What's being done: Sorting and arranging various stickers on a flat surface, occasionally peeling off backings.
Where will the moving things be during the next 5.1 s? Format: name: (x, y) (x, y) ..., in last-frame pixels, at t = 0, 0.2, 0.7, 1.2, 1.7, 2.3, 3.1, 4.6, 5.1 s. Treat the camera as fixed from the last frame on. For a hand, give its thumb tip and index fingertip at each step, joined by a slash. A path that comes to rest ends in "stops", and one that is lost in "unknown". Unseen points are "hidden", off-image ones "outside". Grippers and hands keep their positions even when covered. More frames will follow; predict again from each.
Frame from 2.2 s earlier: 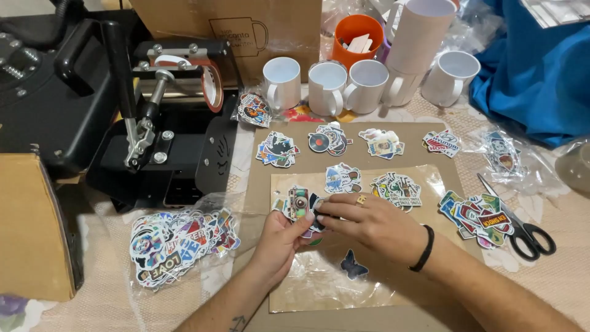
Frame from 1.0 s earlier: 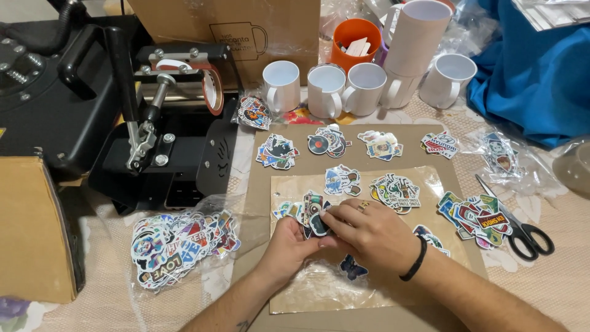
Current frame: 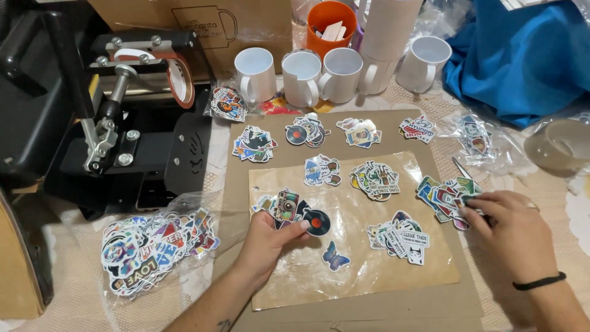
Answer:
handful of assorted stickers: (288, 210) (290, 212) (285, 210) (288, 206) (291, 214) (256, 194) (282, 205) (275, 204) (252, 193)
black vinyl record sticker: (316, 222) (318, 226) (320, 156) (305, 130) stops
green and pink camera sticker: (287, 206) (288, 208) (282, 206) (285, 200) (295, 206) (314, 131) (260, 146) stops
dark blue RARO sticker: (302, 208) (304, 211) (303, 213) (306, 208) (293, 201) (276, 193) (303, 209) (322, 211) (345, 155)
pale oblong sticker with black emblem: hidden hidden hidden hidden hidden (250, 183) (286, 189) (293, 193) (263, 179)
Rick and Morty lettering sticker: hidden hidden hidden hidden hidden (256, 197) (280, 201) (291, 207) (268, 195)
black oval moon sticker: hidden hidden hidden hidden hidden hidden hidden (267, 206) (242, 194)
narrow colorful rectangular sticker: hidden hidden hidden hidden hidden (231, 194) (258, 198) (253, 201) (228, 192)
left hand: (307, 224)/(293, 219) (311, 226)/(306, 229) (303, 221)/(299, 225) (298, 219)/(284, 215) (312, 232)/(307, 230) (273, 204)/(256, 206) (296, 212)/(293, 208) (289, 208)/(287, 208) (264, 195)/(263, 192)
right hand: (464, 211)/(469, 210) (412, 222)/(418, 204) (331, 159)/(332, 158) (301, 140)/(301, 137) (304, 221)/(296, 206) (328, 136)/(326, 135) (292, 169)/(287, 166) (325, 205)/(323, 200) (355, 162)/(354, 149)

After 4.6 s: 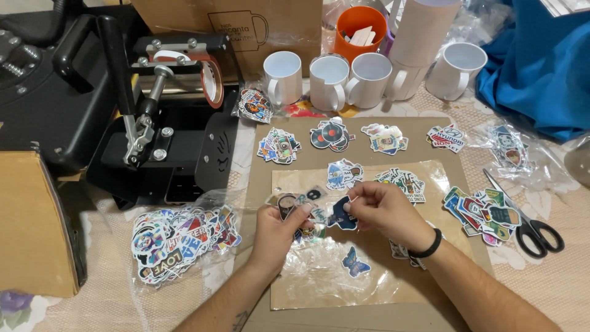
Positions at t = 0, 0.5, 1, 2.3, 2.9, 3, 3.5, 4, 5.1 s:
handful of assorted stickers: (295, 205) (274, 192) (244, 185) (243, 187) (244, 186) (248, 187) (296, 208) (303, 216) (269, 195)
dark blue RARO sticker: (343, 214) (368, 159) (411, 131) (406, 141) (392, 144) (397, 141) (388, 147) stops
pale oblong sticker with black emblem: (313, 195) (285, 179) (251, 169) (253, 170) (252, 169) (259, 171) (320, 200) (339, 204) (410, 137)
Rick and Morty lettering sticker: (312, 208) (289, 195) (257, 187) (257, 187) (256, 187) (260, 189) (312, 213) (330, 220) (287, 193)
purple princess sticker: hidden hidden hidden hidden hidden hidden hidden (307, 221) (274, 202)
black oval moon sticker: (288, 206) (264, 193) (233, 186) (235, 188) (236, 188) (241, 188) (291, 208) (299, 213) (264, 194)
narrow colorful rectangular sticker: (274, 200) (251, 190) (218, 186) (220, 187) (221, 185) (226, 186) (277, 197) (289, 203) (252, 187)
left hand: (309, 209)/(307, 209) (286, 195)/(285, 192) (253, 183)/(260, 180) (252, 184)/(251, 189) (250, 183)/(259, 187) (256, 184)/(263, 188) (312, 211)/(292, 215) (325, 226)/(322, 227) (291, 202)/(274, 199)
right hand: (346, 209)/(343, 204) (379, 167)/(378, 154) (416, 145)/(412, 137) (409, 150)/(412, 139) (395, 153)/(401, 132) (406, 147)/(412, 126) (364, 195)/(355, 183) (345, 206)/(344, 210) (423, 145)/(425, 136)

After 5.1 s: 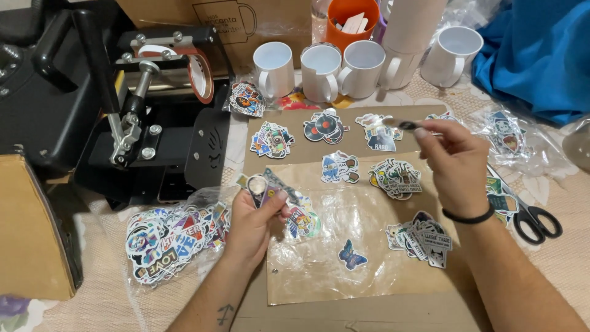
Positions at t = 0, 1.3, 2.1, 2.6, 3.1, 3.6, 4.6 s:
handful of assorted stickers: (262, 189) (247, 184) (262, 188) (270, 188) (279, 192) (291, 196) (292, 196)
pale oblong sticker with black emblem: (404, 125) (377, 148) (326, 144) (328, 144) (332, 142) stops
Rick and Morty lettering sticker: (280, 186) (263, 179) (279, 182) (324, 128) (328, 126) (328, 126) hidden
purple princess sticker: (267, 196) (257, 188) (269, 192) (280, 191) (290, 195) (302, 201) (495, 178)
black oval moon sticker: (257, 188) (242, 183) (257, 188) (267, 184) (276, 190) (294, 190) (295, 195)
narrow colorful rectangular sticker: (244, 182) (227, 179) (243, 181) (253, 180) (264, 184) (274, 191) (273, 190)
left hand: (285, 195)/(267, 193) (270, 180)/(260, 185) (284, 186)/(273, 190) (274, 186)/(282, 185) (291, 195)/(296, 186) (291, 191)/(300, 197) (286, 192)/(300, 190)
right hand: (417, 133)/(419, 124) (387, 153)/(385, 141) (312, 164)/(308, 157) (328, 147)/(332, 143) (346, 125)/(349, 107) (313, 191)/(308, 184) (513, 171)/(500, 163)

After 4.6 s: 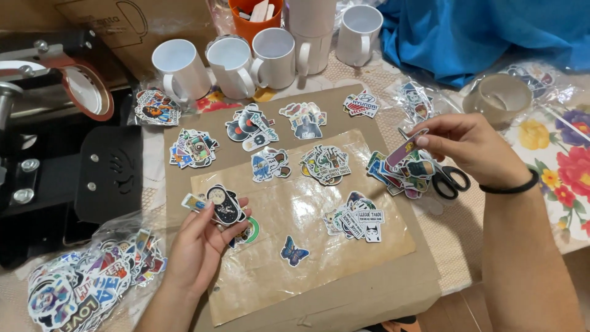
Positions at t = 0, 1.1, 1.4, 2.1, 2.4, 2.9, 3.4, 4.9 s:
handful of assorted stickers: (219, 206) (151, 202) (150, 202) (218, 203) (228, 205) (225, 212) (227, 214) (234, 220)
purple princess sticker: (405, 149) (345, 152) (229, 166) (178, 147) stops
black oval moon sticker: (223, 204) (157, 196) (155, 195) (225, 198) (232, 202) (229, 213) (227, 201) hidden
round blue sticker: hidden hidden hidden hidden hidden hidden (235, 223) (254, 221)
narrow colorful rectangular sticker: (196, 204) (130, 210) (131, 209) (197, 203) (208, 200) (211, 202) (211, 199) (215, 219)
left hand: (211, 204)/(228, 197) (158, 203)/(168, 203) (155, 203)/(158, 198) (217, 206)/(213, 196) (224, 204)/(231, 194) (228, 204)/(235, 196) (210, 198)/(233, 195) (247, 219)/(244, 216)
right hand: (418, 141)/(408, 135) (363, 154)/(354, 148) (243, 168)/(230, 156) (235, 202)/(218, 179) (240, 200)/(229, 186) (229, 205)/(223, 196) (237, 191)/(241, 193) (265, 207)/(270, 214)

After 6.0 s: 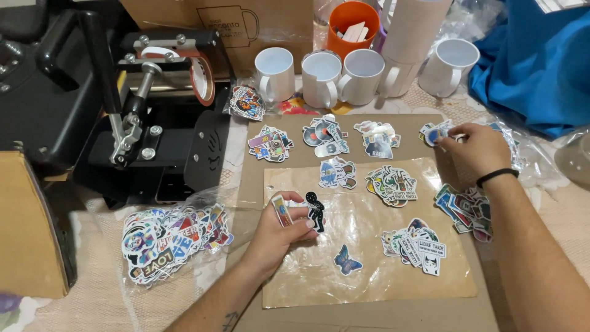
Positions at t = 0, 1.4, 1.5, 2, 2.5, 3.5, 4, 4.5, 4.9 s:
black oval moon sticker: hidden (327, 235) (358, 230) (393, 219) (423, 210) (304, 213) stops
black skeleton figure sticker: (315, 212) hidden hidden hidden hidden (310, 140) (306, 133) stops
narrow colorful rectangular sticker: (281, 211) (297, 223) (327, 214) (493, 216) (490, 217) (484, 218) stops
left hand: (310, 222)/(300, 204) (292, 198)/(296, 172) (296, 204)/(303, 176) (279, 190)/(293, 185) (271, 188)/(290, 186) (311, 215)/(308, 204) (307, 215)/(306, 205) stops
right hand: (438, 137)/(449, 137) (306, 243)/(308, 243) (335, 233)/(336, 238) (506, 205)/(502, 214) (430, 202)/(425, 188) (314, 153)/(322, 126) (320, 130)/(323, 125) (317, 128)/(323, 119) (318, 145)/(324, 126)

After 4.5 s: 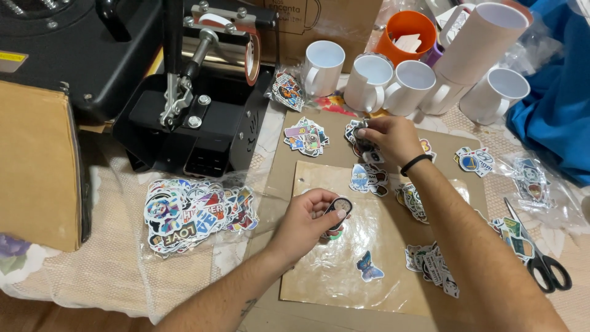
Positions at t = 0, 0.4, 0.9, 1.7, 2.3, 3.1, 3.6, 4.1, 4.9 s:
black oval moon sticker: (339, 209) (340, 209) (338, 210) (333, 196) (364, 131) stops
black skeleton figure sticker: (360, 136) (361, 134) (363, 136) (365, 138) (387, 138) stops
left hand: (344, 213)/(342, 204) (344, 212)/(343, 204) (343, 213)/(342, 204) (337, 190)/(337, 185) (365, 132)/(360, 121) (362, 198)/(361, 171) (362, 200)/(368, 171) (369, 206)/(374, 165) (330, 266)/(334, 229)
right hand: (358, 129)/(364, 122) (356, 147)/(364, 130) (373, 130)/(372, 117) (369, 137)/(357, 133) (428, 175)/(417, 164) (382, 167)/(374, 154) (397, 164)/(392, 153) (387, 185)/(379, 172) (399, 229)/(390, 205)

